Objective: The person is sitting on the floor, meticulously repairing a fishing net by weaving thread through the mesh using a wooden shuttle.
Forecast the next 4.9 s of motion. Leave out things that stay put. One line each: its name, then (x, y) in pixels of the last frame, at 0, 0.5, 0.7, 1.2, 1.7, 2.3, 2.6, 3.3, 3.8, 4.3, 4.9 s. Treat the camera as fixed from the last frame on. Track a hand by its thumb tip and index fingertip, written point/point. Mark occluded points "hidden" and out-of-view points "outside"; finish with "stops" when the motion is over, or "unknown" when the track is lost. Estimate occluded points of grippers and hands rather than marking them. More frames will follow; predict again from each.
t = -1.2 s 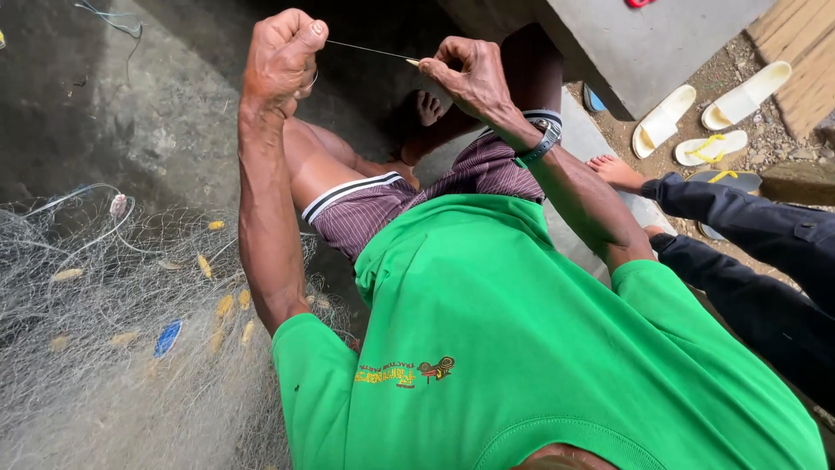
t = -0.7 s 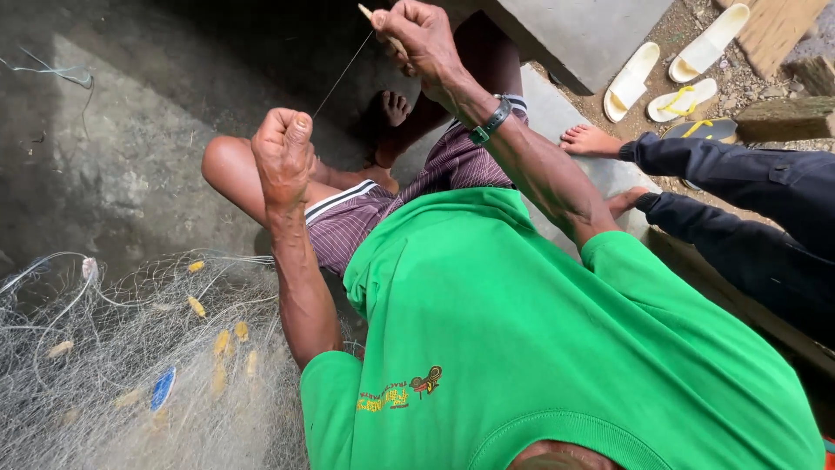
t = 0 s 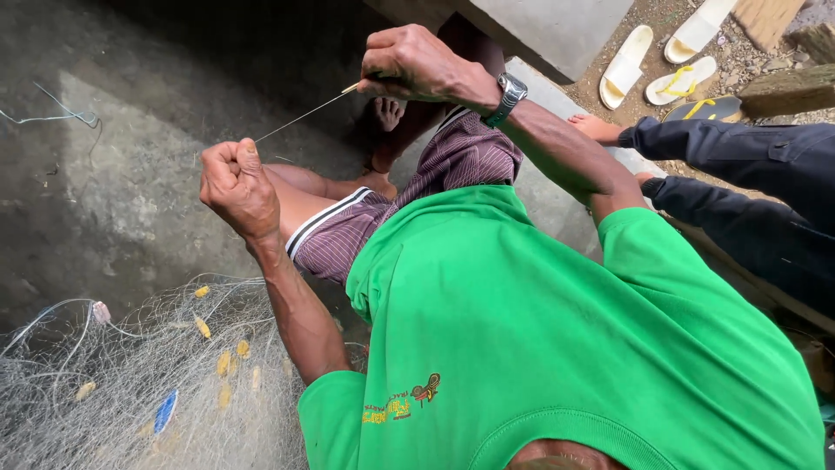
wooden netting shuttle: (355, 86) (390, 16) (374, 31) (326, 80) (262, 106) outside (79, 269) (139, 202) (112, 226) (115, 230) (25, 298)
thin nylon thread: (298, 117) (346, 127) (364, 131) (353, 149) (340, 172) (204, 95) hidden hidden hidden hidden outside
left hand: (240, 140)/(244, 160) (368, 177)/(368, 185) (337, 209)/(339, 217) (285, 141)/(260, 106) (236, 108)/(239, 99) outside (69, 270)/(85, 260) (150, 194)/(150, 192) (108, 212)/(140, 215) (108, 219)/(136, 219) (15, 262)/(2, 246)
right hand: (355, 85)/(375, 76) outside/(389, 18) outside (328, 85)/(315, 75) (315, 113)/(307, 108) (353, 27)/(364, 36) (274, 58)/(305, 70) (227, 141)/(234, 142) unknown

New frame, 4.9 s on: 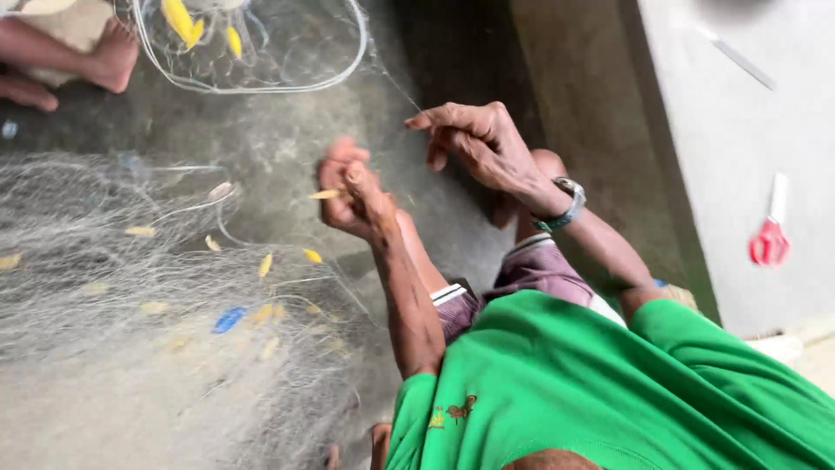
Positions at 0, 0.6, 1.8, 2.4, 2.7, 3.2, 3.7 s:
wooden netting shuttle: (333, 193) (507, 252) hidden (521, 115) (662, 79) (770, 106) (770, 106)
fishing net with yellow floats: (241, 46) (241, 46) outside outside outside outside outside
thin metal knife: (738, 60) (738, 60) (738, 60) (738, 60) (738, 60) (748, 51) (770, 32)
left hand: (354, 169)/(342, 151) (539, 213)/(538, 200) (527, 281)/(508, 279) (517, 124)/(521, 130) (628, 108)/(626, 110) (730, 72)/(744, 52) (680, 35)/(673, 33)
right hand: (437, 136)/(413, 136) (556, 207)/(541, 223) outside outside outside outside outside

